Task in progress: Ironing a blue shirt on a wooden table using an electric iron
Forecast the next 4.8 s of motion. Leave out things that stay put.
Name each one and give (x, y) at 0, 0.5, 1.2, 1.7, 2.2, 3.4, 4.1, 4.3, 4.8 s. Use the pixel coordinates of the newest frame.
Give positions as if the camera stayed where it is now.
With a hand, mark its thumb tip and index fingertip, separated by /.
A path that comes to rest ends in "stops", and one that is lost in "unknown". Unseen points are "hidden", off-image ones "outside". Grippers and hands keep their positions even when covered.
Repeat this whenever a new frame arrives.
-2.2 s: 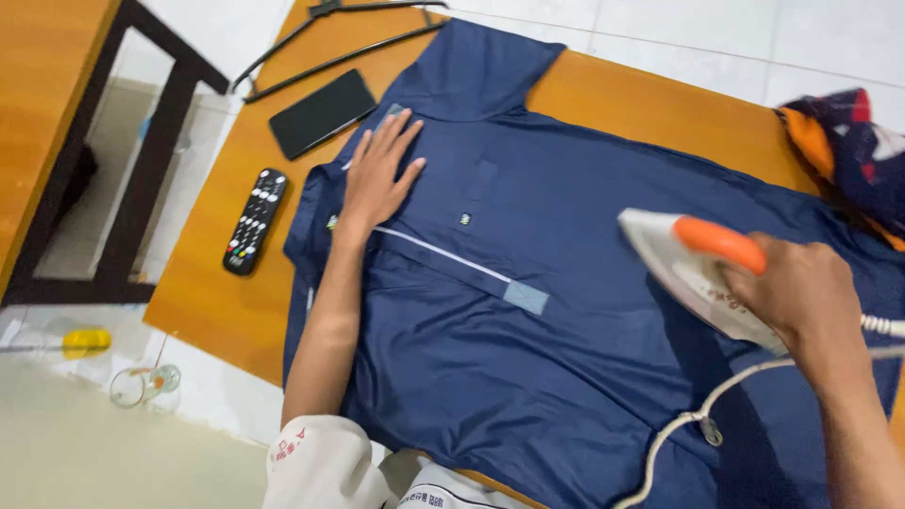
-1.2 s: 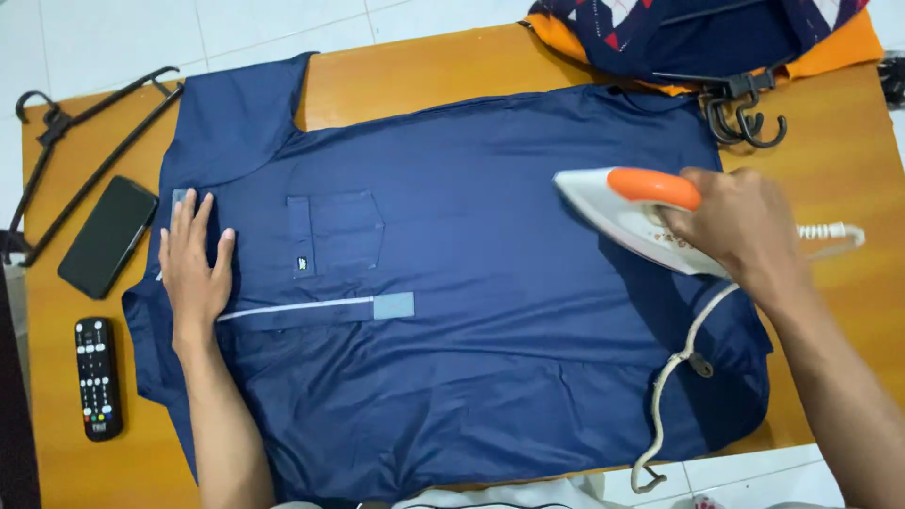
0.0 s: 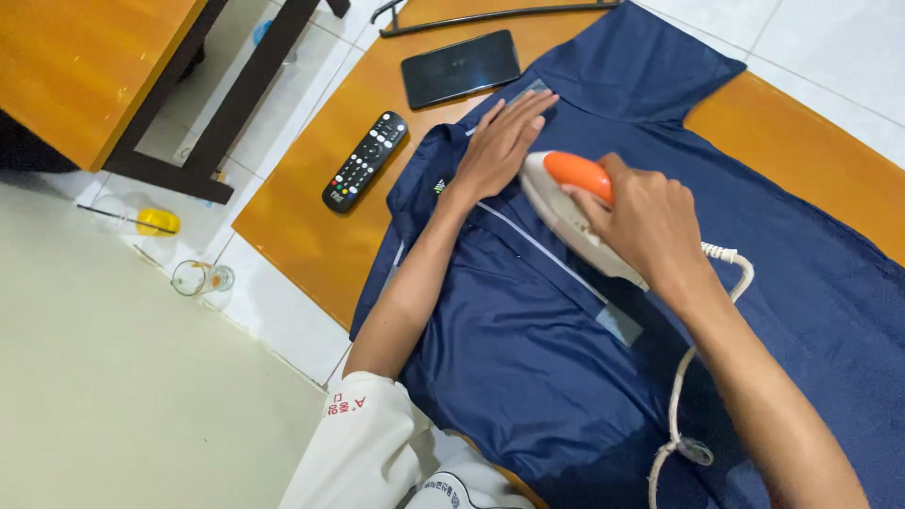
white electric iron with orange handle: (583, 209) (584, 200) (592, 202) (599, 228) (631, 249) (685, 273) (819, 367) (864, 368) (872, 407)
left hand: (540, 122)/(558, 97) (538, 122)/(560, 103) (539, 129)/(558, 115) (543, 137)/(559, 121) (545, 139)/(560, 121) (546, 145)/(557, 117) (514, 125)/(551, 94) (509, 138)/(562, 99) (511, 125)/(564, 104)
right hand: (566, 192)/(607, 181) (563, 179)/(621, 179) (571, 184)/(633, 189) (581, 229)/(627, 208) (614, 249)/(659, 227) (675, 268)/(716, 254) (813, 363)/(875, 381) (868, 341)/outside (867, 394)/outside

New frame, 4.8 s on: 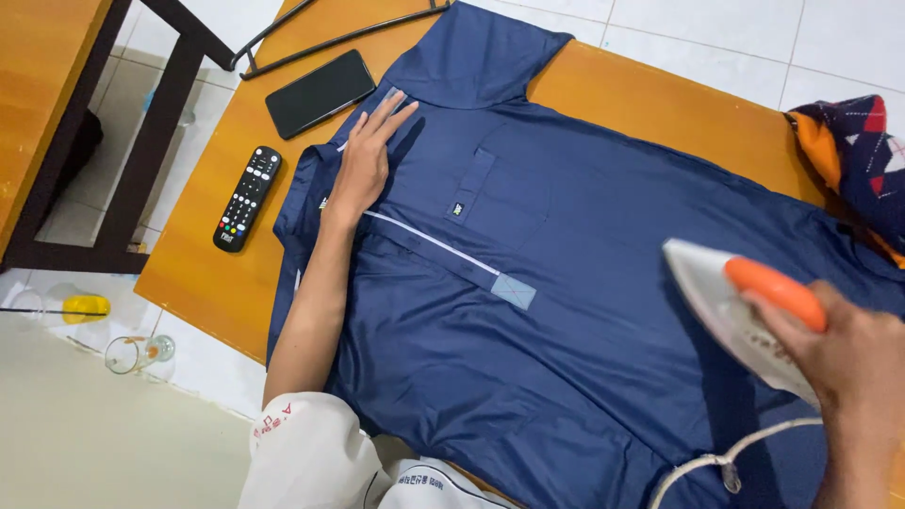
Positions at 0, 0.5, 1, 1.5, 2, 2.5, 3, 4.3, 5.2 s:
white electric iron with orange handle: (756, 314) (776, 320) (833, 325) (668, 267) (451, 188) (473, 210) (622, 246) (773, 315) (470, 177)
left hand: (374, 135)/(415, 105) (377, 144)/(415, 113) (365, 165)/(410, 106) (368, 156)/(392, 95) (380, 150)/(382, 89) (380, 167)/(403, 95) (387, 162)/(414, 94) (383, 164)/(409, 100) (380, 151)/(391, 84)
right hand: (748, 304)/(810, 311) (772, 300)/(835, 325) (827, 295)/(898, 327) (657, 257)/(715, 261) (426, 180)/(467, 164) (452, 207)/(506, 194) (606, 245)/(655, 233) (760, 306)/(809, 317) (457, 165)/(500, 153)

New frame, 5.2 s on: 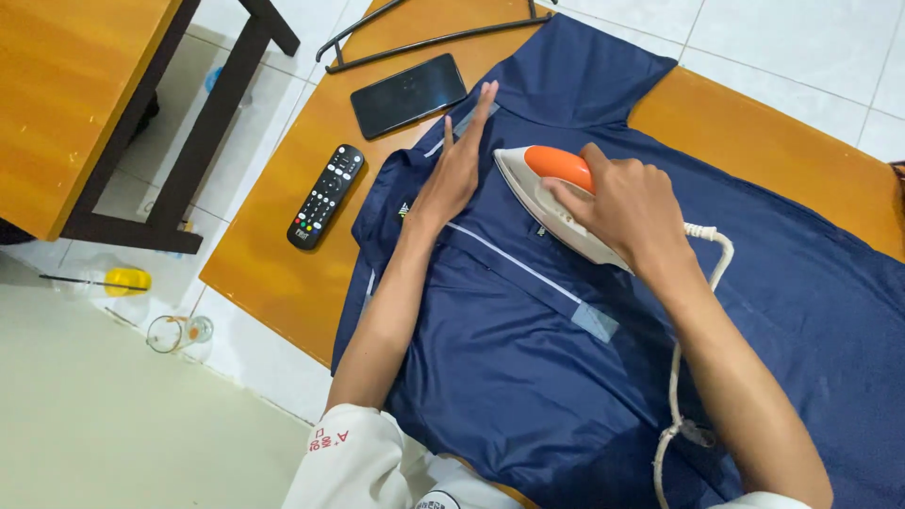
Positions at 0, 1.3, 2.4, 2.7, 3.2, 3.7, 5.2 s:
white electric iron with orange handle: (560, 198) (565, 224) (701, 301) (797, 339) (837, 366) (824, 374) (873, 404)
left hand: (461, 155)/(491, 89) (445, 162)/(499, 101) (503, 166)/(518, 129) (509, 169)/(519, 132) stops
right hand: (549, 184)/(596, 176) (553, 210)/(585, 204) (726, 306)/(735, 292) (826, 346)/(839, 331) (875, 378)/(893, 362) (868, 376)/(890, 387) outside

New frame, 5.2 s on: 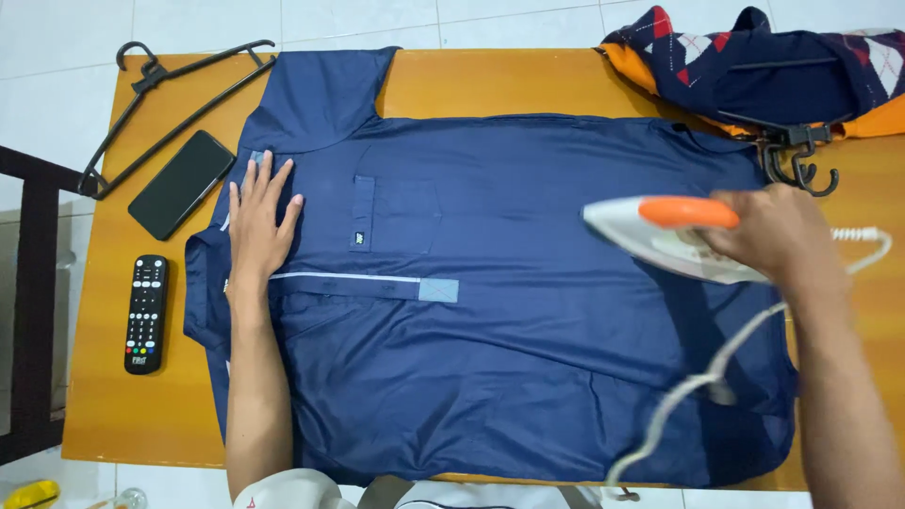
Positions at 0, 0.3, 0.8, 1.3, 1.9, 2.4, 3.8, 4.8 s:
white electric iron with orange handle: (679, 238) (717, 233) (693, 233) (391, 220) (327, 215) (329, 215) (312, 211) (310, 217)
left hand: (299, 195)/(289, 160) (299, 198)/(290, 162) (295, 197)/(288, 165) (260, 179)/(272, 153) (233, 181)/(259, 155) (246, 182)/(265, 159) (229, 180)/(246, 156) (219, 177)/(240, 155)
right hand: (701, 228)/(725, 225) (741, 223)/(762, 217) (704, 221)/(729, 231) (382, 222)/(381, 189) (320, 222)/(304, 180) (337, 211)/(316, 169) (302, 211)/(317, 179) (296, 220)/(326, 184)

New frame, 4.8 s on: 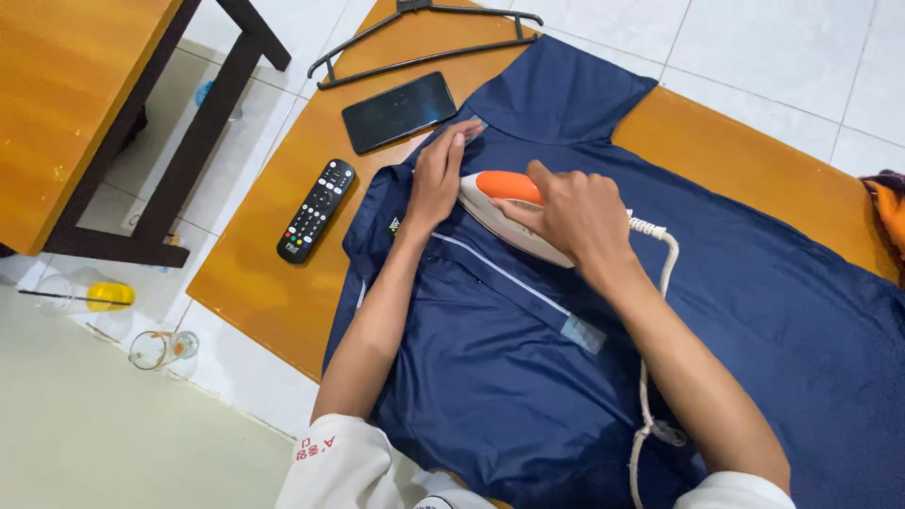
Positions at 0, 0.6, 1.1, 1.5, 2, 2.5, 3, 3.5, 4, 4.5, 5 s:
white electric iron with orange handle: (513, 211) (513, 205) (514, 206) (515, 208) (532, 244) (678, 311) (856, 416) outside outside outside (703, 281)
left hand: (456, 135)/(482, 123) (458, 136)/(483, 127) (455, 134)/(482, 125) (458, 137)/(484, 131) (470, 143)/(491, 136) (503, 179)/(509, 141) (500, 180)/(509, 142) (504, 177)/(508, 141) (505, 178)/(508, 142) (501, 178)/(505, 141) (491, 163)/(496, 136)
right hand: (502, 208)/(544, 188) (501, 198)/(541, 183) (496, 196)/(542, 186) (499, 200)/(541, 184) (545, 245)/(561, 223) (706, 315)/(724, 321) (878, 416)/outside outside outside outside (713, 285)/(738, 268)

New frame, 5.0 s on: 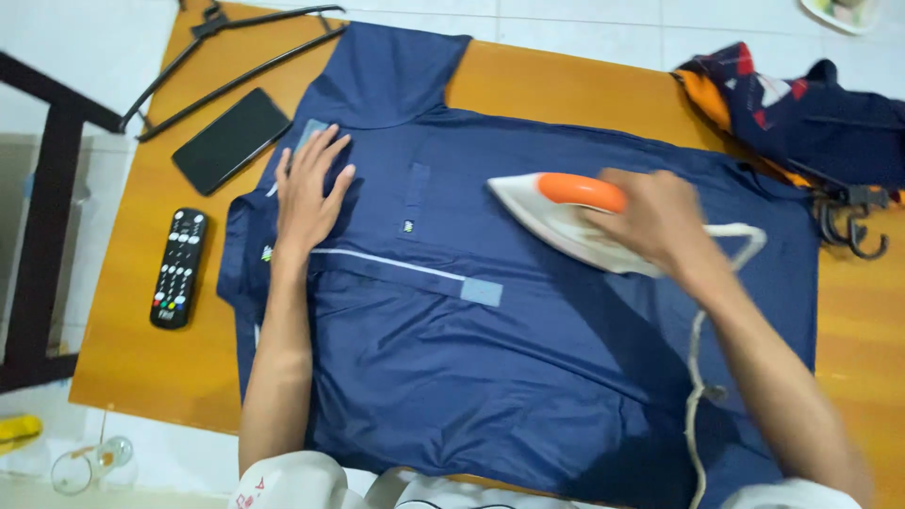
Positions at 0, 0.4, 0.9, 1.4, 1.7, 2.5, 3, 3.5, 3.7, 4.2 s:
white electric iron with orange handle: (577, 218) (372, 207) (388, 209) (515, 233) (631, 251) (785, 327) (796, 329) (516, 223) (422, 211) (373, 194)
left hand: (353, 167)/(351, 139) (276, 140)/(310, 119) (276, 134)/(314, 121) (291, 135)/(321, 128) (302, 138)/(329, 131) (314, 177)/(335, 144) (304, 178)/(328, 143) (307, 176)/(321, 131) (307, 164)/(311, 127) (270, 143)/(278, 110)
right hand: (585, 219)/(602, 197) (364, 203)/(374, 180) (400, 206)/(402, 183) (530, 226)/(545, 212) (643, 243)/(671, 243) (809, 320)/(828, 321) (819, 322)/(841, 337) (516, 216)/(521, 186) (418, 204)/(409, 166) (359, 186)/(356, 144)

